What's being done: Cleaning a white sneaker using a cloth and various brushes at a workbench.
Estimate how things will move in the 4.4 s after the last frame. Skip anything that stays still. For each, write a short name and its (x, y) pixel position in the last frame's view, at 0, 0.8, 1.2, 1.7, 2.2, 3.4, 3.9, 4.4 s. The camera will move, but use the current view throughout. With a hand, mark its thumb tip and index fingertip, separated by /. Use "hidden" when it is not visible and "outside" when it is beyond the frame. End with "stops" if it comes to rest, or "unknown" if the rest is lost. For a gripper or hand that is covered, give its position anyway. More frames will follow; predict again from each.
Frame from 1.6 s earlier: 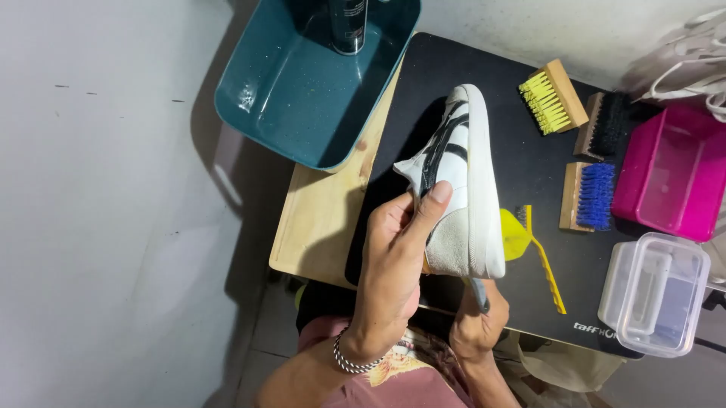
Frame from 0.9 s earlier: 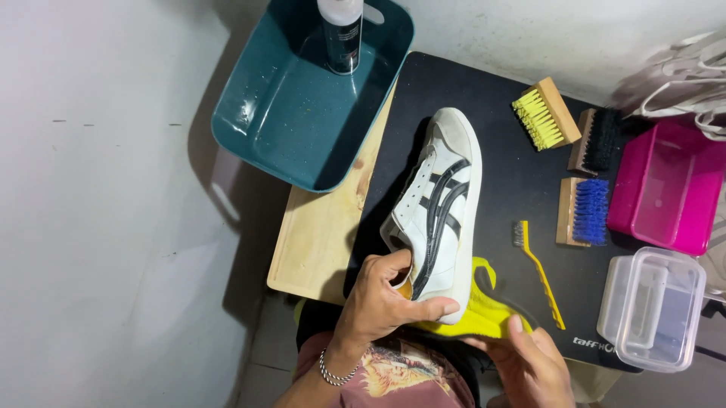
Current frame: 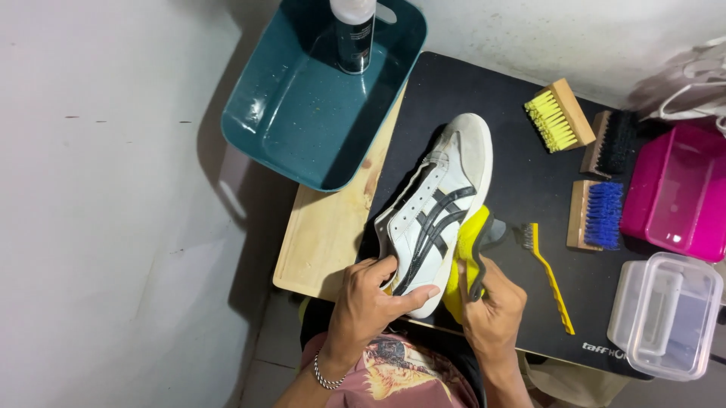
white sneaker with black stripes: (438, 215) (439, 214) (437, 212) (439, 240) (453, 251) (437, 246) stops
yellow cloth with gray backing: (473, 252) (484, 279) (451, 286) (495, 279) (528, 252) (453, 279) (492, 295) (479, 288)
left hand: (435, 291)/(381, 289) (435, 299)/(394, 286) (428, 291)/(405, 278) (380, 260)/(391, 261) (392, 268)/(421, 263) (392, 263)/(400, 254) (385, 266)/(398, 239) (382, 274)/(394, 239)
right hand: (459, 269)/(454, 254) (497, 277)/(496, 249) (446, 291)/(441, 280) (532, 284)/(516, 246) (508, 249)/(519, 222) (456, 298)/(450, 277) (550, 287)/(524, 275) (495, 302)/(490, 259)

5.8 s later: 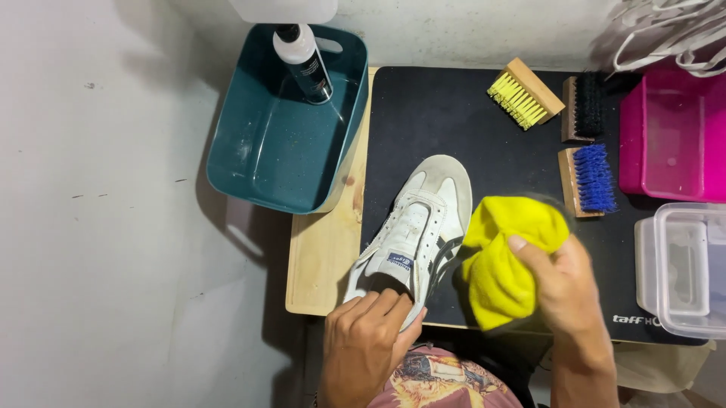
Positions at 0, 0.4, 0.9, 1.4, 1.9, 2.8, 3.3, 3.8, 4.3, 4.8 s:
white sneaker with black stripes: (415, 236) (409, 248) (408, 245) (411, 244) (438, 247) (421, 266) stops
yellow cloth with gray backing: (508, 256) (550, 111) (464, 95) stops
thin yellow-handled brush: (546, 253) (546, 253) (546, 253) (546, 253) (546, 253) (567, 221) (547, 175) (542, 180) stops
wooden brush with blue bristles: (586, 179) (586, 179) (586, 179) (586, 179) (586, 179) (586, 179) (586, 179) (586, 179) (591, 179) (602, 184)
left hand: (425, 305)/(401, 321) (402, 332)/(398, 316) (408, 321)/(398, 309) (405, 291)/(383, 291) (437, 276)/(418, 261) (420, 269)/(386, 297) (423, 268)/(388, 294) (428, 274)/(387, 297) stops
right hand: (515, 241)/(506, 226) (564, 91)/(552, 77) (496, 130)/(568, 79) (453, 200)/(465, 164) (518, 255)/(537, 216) (555, 243)/(555, 231) (538, 184)/(541, 171) (593, 214)/(645, 195) (577, 212)/(638, 185) (581, 211)/(641, 195)

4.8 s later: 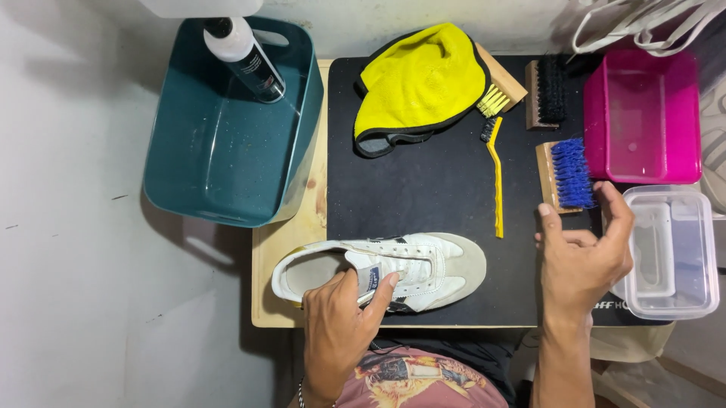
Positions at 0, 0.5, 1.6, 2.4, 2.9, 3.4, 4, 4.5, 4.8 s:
white sneaker with black stripes: (383, 272) (385, 271) (386, 275) (389, 273) (385, 274) (384, 274) (385, 277) (390, 273) (387, 249)
thin yellow-handled brush: (498, 175) (498, 175) (498, 175) (499, 187) (516, 154) (534, 183) stops
wooden brush with black bristles: (546, 94) (546, 94) (546, 94) (546, 94) (546, 94) (549, 90) (566, 90) outside (705, 247)
left hand: (394, 281)/(355, 307) (393, 279)/(354, 305) (386, 270)/(356, 298) (387, 270)/(356, 299) (385, 270)/(359, 295) (385, 271)/(354, 298) (385, 273)/(356, 298) (395, 303)/(357, 297) (395, 282)/(361, 266)
right hand: (546, 203)/(603, 186) (517, 184)/(525, 169) (489, 110)/(530, 57) (465, 144)/(536, 67) (524, 164)/(542, 100) (527, 115)/(584, 62) (574, 111)/(635, 74) outside (723, 249)/outside

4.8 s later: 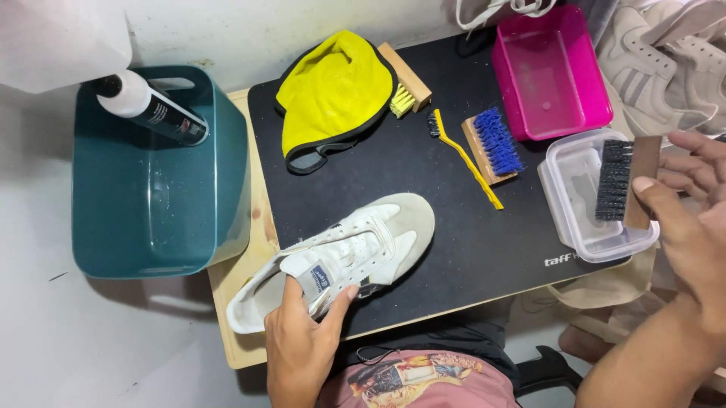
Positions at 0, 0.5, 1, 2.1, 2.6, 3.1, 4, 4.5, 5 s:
white sneaker with black stripes: (338, 258) (371, 218) (367, 223) (371, 227) (367, 228) (367, 228) (365, 215) stops
wooden brush with black bristles: (628, 181) (606, 195) (640, 177) (553, 86) (556, 88) (542, 96) (568, 77) (578, 89) (589, 81)
left hand: (351, 289)/(318, 281) (364, 247)/(361, 213) (365, 275)/(348, 268) (338, 241)/(362, 222) (356, 272)/(336, 257) (355, 269)/(358, 247) (361, 236)/(376, 212) (352, 217)/(375, 210) (349, 221)/(374, 206)
right hand: (643, 179)/(674, 136) (601, 201)/(621, 164) (632, 183)/(665, 138) (552, 84)/(573, 45) (559, 82)/(575, 49) (540, 97)/(551, 57) (574, 77)/(605, 37) (591, 82)/(610, 59) (603, 81)/(602, 96)

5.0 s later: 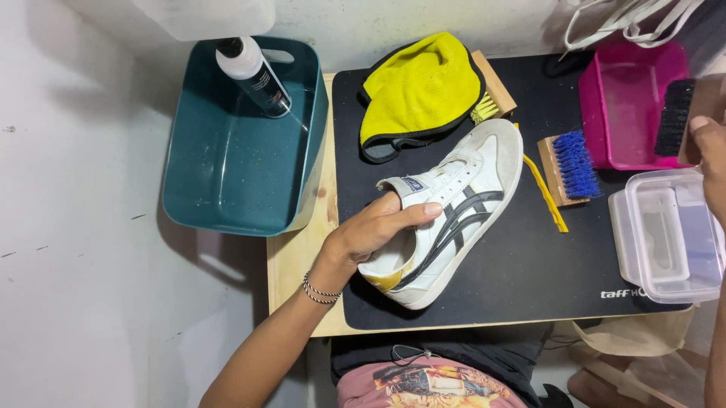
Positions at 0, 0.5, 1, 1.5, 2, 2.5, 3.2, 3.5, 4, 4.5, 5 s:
white sneaker with black stripes: (447, 213) (445, 210) (447, 201) (440, 202) (444, 202) (451, 197) (453, 201) (455, 199) (449, 205) (445, 202) (460, 181)
wooden brush with black bristles: (689, 119) (518, 201) (424, 288) (428, 280) (427, 285) (436, 256) (452, 255) (454, 239) (473, 219) (467, 204) (439, 250)
left hand: (437, 212)/(453, 204) (437, 205)/(452, 202) (435, 201)/(448, 217) (429, 198)/(439, 221) (431, 199)/(443, 215) (425, 193)/(448, 227) (434, 211)/(422, 233) (438, 214)/(434, 239) (435, 209)/(437, 232) (424, 199)/(452, 214) (417, 190)/(452, 210)
right hand: (700, 122)/(693, 137) (551, 221)/(539, 200) (413, 307)/(422, 297) (410, 317)/(419, 304) (404, 318)/(410, 308) (416, 292)/(411, 271) (426, 300)/(445, 269) (427, 269)/(451, 248) (445, 246)/(469, 222) (442, 220)/(460, 189) (425, 260)/(436, 229)

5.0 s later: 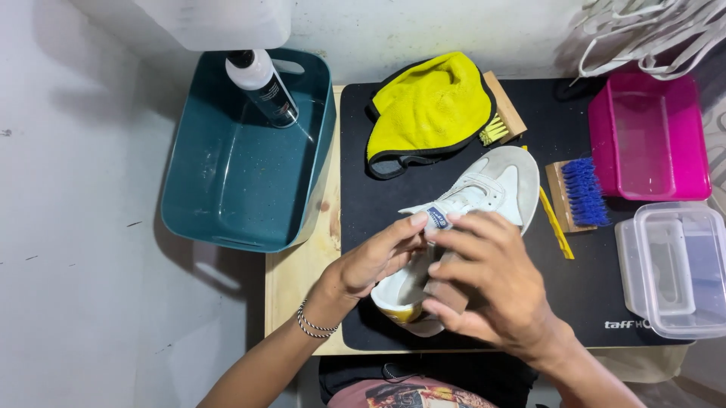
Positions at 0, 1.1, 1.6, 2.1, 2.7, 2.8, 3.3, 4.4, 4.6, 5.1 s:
white sneaker with black stripes: (467, 210) (455, 238) (456, 239) (458, 227) (463, 224) (468, 226) (454, 224) (429, 230) (436, 218) (436, 225)
wooden brush with black bristles: (446, 283) (518, 245) (523, 248) (478, 281) (434, 316) (446, 303) (465, 265) (489, 212) (451, 267) (453, 272)
left hand: (423, 216)/(458, 238) (441, 256)/(453, 243) (442, 249)/(457, 232) (439, 234)/(453, 226) (444, 240)/(445, 249) (443, 238)/(438, 258) (440, 235)/(439, 258) (426, 247)/(418, 261) (426, 247)/(420, 258) (428, 249)/(421, 264)
right hand: (430, 292)/(443, 261) (488, 258)/(513, 237) (481, 266)/(509, 249) (442, 309)/(466, 295) (417, 342)/(431, 324) (412, 353)/(421, 334) (438, 282)/(456, 256) (463, 253)/(482, 212) (441, 309)/(454, 261) (441, 308)/(454, 264)

